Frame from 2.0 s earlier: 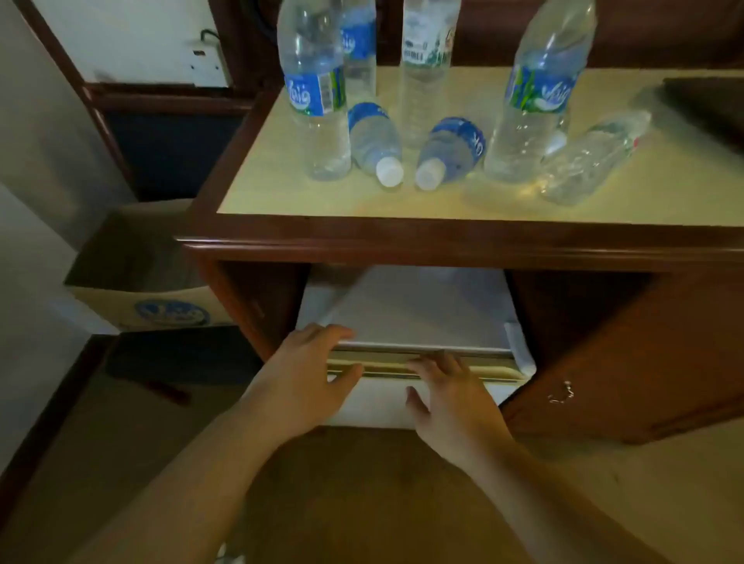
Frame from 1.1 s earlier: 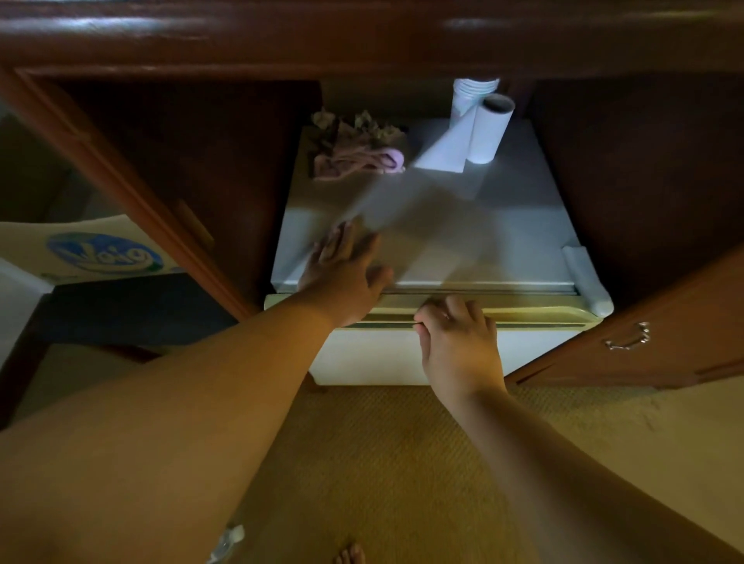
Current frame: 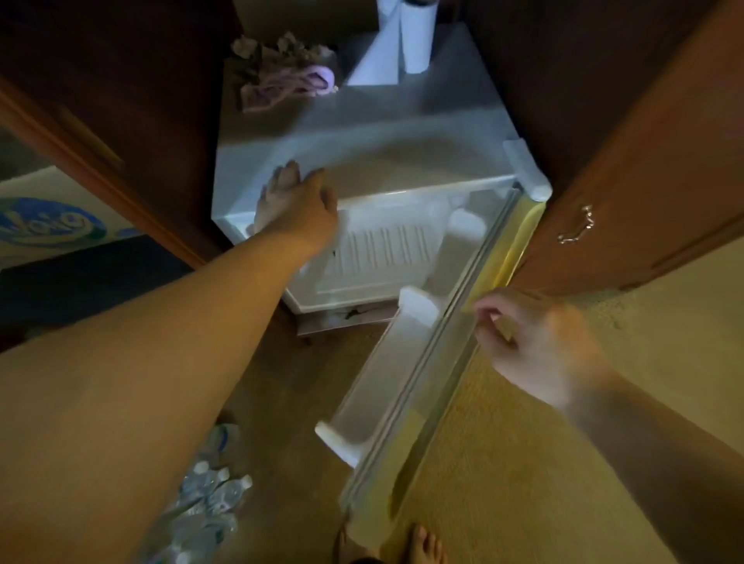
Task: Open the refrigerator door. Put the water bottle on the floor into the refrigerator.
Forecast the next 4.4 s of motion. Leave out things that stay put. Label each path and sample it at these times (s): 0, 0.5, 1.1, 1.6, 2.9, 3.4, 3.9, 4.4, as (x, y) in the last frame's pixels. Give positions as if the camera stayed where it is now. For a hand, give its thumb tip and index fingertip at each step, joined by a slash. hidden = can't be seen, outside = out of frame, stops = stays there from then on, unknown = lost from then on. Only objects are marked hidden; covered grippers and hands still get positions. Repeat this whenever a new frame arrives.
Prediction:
white mini fridge door: (424, 355) (556, 406) (599, 360) (605, 344) (463, 315) stops
water bottle with blue-green label: hidden hidden hidden hidden hidden hidden outside (181, 552)
left hand: (325, 190)/(320, 171) (409, 222)/(400, 172) (420, 236)/(399, 171) (422, 238)/(400, 173) (367, 295)/(329, 245) (112, 546)/(83, 543) outside (169, 546)/(138, 550)
right hand: (485, 315)/(477, 312) (545, 284)/(577, 240) (585, 276)/(603, 235) (599, 266)/(619, 234) (517, 288)/(527, 220) (248, 411)/(221, 367) (127, 495)/(99, 473) (182, 469)/(161, 455)

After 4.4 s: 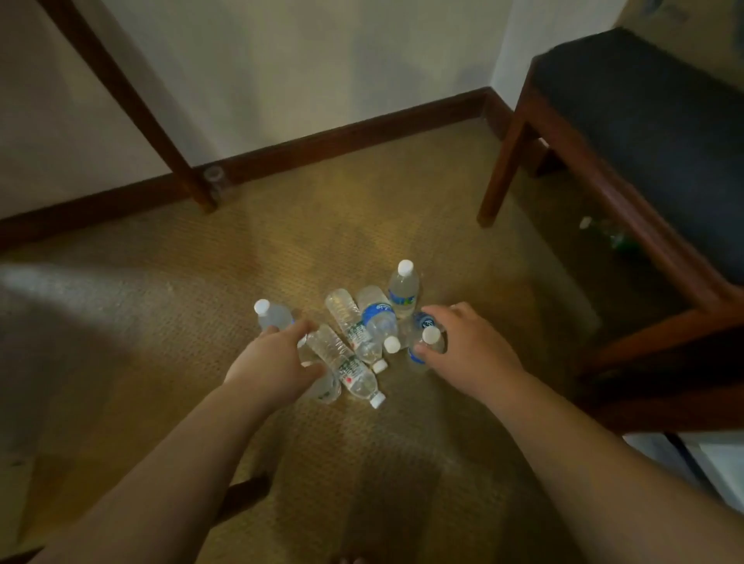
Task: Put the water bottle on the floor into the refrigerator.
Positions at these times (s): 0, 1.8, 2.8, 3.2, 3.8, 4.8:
water bottle with blue-green label: (423, 345) outside outside outside outside outside
water bottle with blue-green label: (320, 378) outside outside outside outside outside
left hand: (326, 362)/(317, 322) outside outside outside outside outside
right hand: (415, 343)/(422, 305) outside outside outside outside outside

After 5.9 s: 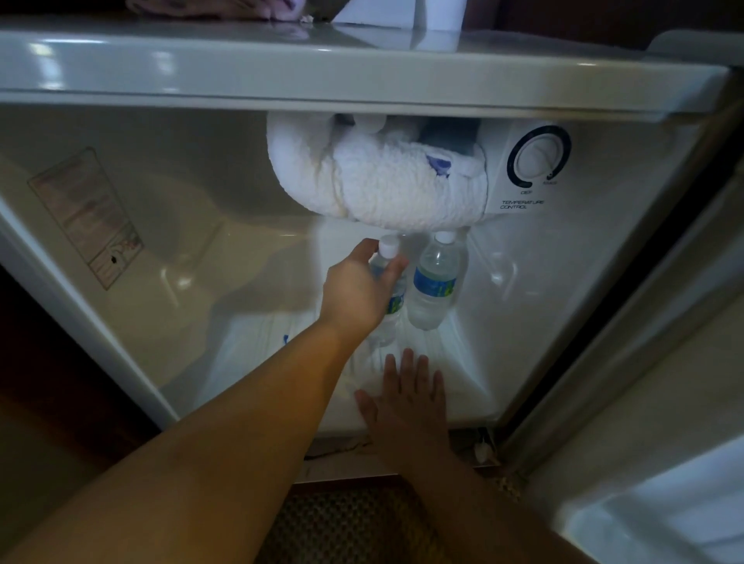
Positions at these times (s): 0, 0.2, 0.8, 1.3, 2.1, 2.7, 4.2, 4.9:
water bottle with blue-green label: hidden hidden hidden hidden hidden outside outside (339, 301)
left hand: (401, 254)/(387, 250) (409, 245)/(395, 240) (414, 242)/(399, 234) (398, 261)/(365, 233) unknown
right hand: (363, 388)/(393, 351) (362, 387)/(392, 351) (362, 387)/(392, 351) (364, 389)/(391, 352) outside outside (18, 546)/(45, 482) (347, 267)/(358, 253)

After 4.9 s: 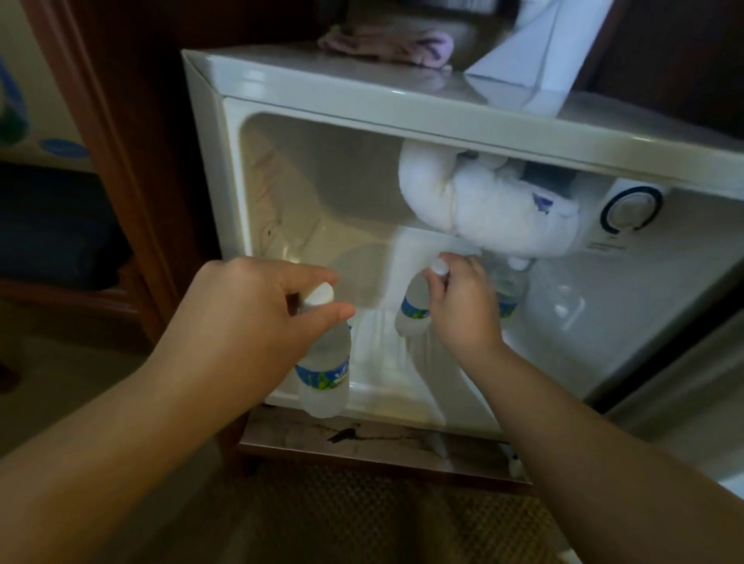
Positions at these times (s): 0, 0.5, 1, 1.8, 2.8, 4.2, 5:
water bottle with blue-green label: (418, 302) (416, 290) (419, 288) (421, 279) stops
water bottle with blue-green label: (323, 358) (324, 363) (348, 364) (389, 298) (395, 283) hidden hidden
left hand: (356, 310)/(343, 271) (354, 315)/(340, 271) (371, 303)/(352, 270) (399, 251)/(377, 230) (410, 236)/(390, 221) outside outside
right hand: (432, 274)/(441, 264) (430, 250)/(445, 247) (428, 275)/(441, 251) (393, 385)/(399, 352) (393, 383)/(399, 348) (103, 563)/(58, 539) outside

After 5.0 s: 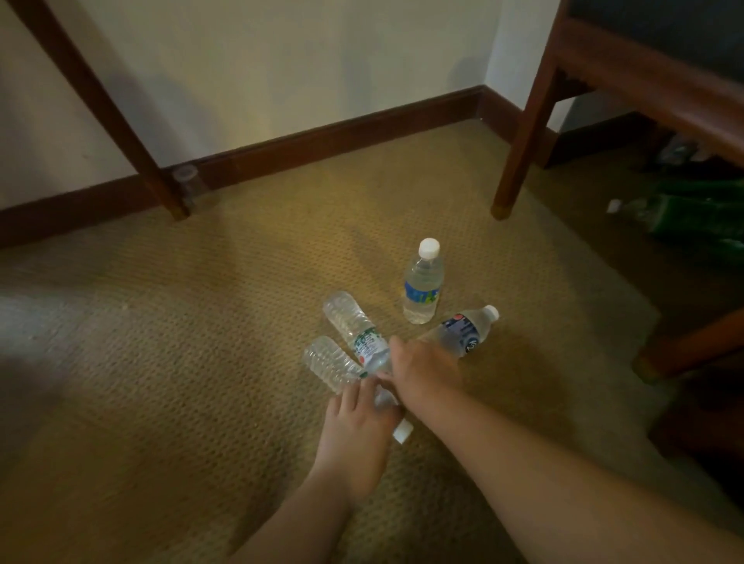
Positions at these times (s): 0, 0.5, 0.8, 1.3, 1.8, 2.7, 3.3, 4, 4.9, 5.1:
water bottle with white label: (360, 335) (384, 344) (564, 412) hidden hidden outside outside outside stops
water bottle with white label: (348, 377) (347, 387) (432, 374) hidden hidden hidden hidden hidden outside outside
left hand: (381, 434)/(403, 397) (377, 414)/(379, 383) (453, 350)/(442, 339) unknown
right hand: (383, 364)/(395, 349) (400, 353)/(409, 335) (550, 367)/(554, 356) unknown

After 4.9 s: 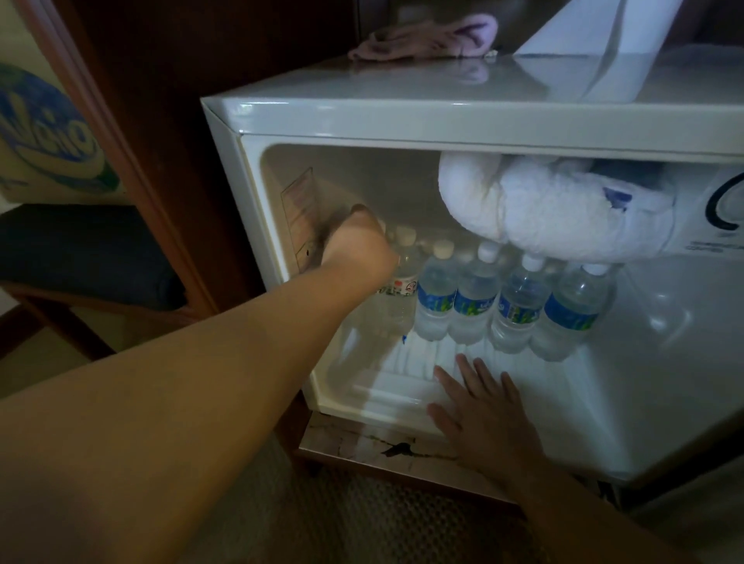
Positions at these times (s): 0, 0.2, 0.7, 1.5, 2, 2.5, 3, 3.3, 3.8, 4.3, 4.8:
water bottle with white label: (370, 279) (376, 288) (378, 291) (375, 285) (377, 285) (322, 295) stops
water bottle with blue-green label: outside outside outside outside outside outside outside outside outside (2, 553) (184, 491)
water bottle with dark blue label: outside outside outside outside outside outside outside outside outside outside (458, 461)
left hand: (376, 242)/(362, 225) (385, 251)/(377, 232) (388, 258)/(387, 246) (383, 245)/(382, 235) (371, 237)/(374, 232) (277, 424)/(284, 410) outside outside outside (17, 494)/(21, 474) (193, 413)/(207, 366)
right hand: (435, 401)/(441, 362) (437, 402)/(442, 364) (437, 403)/(442, 364) (436, 402)/(442, 363) (435, 402)/(441, 363) (431, 404)/(436, 367) (158, 563)/(145, 527) (92, 562)/(55, 535) (161, 543)/(160, 531) (171, 561)/(176, 530) (465, 407)/(477, 391)

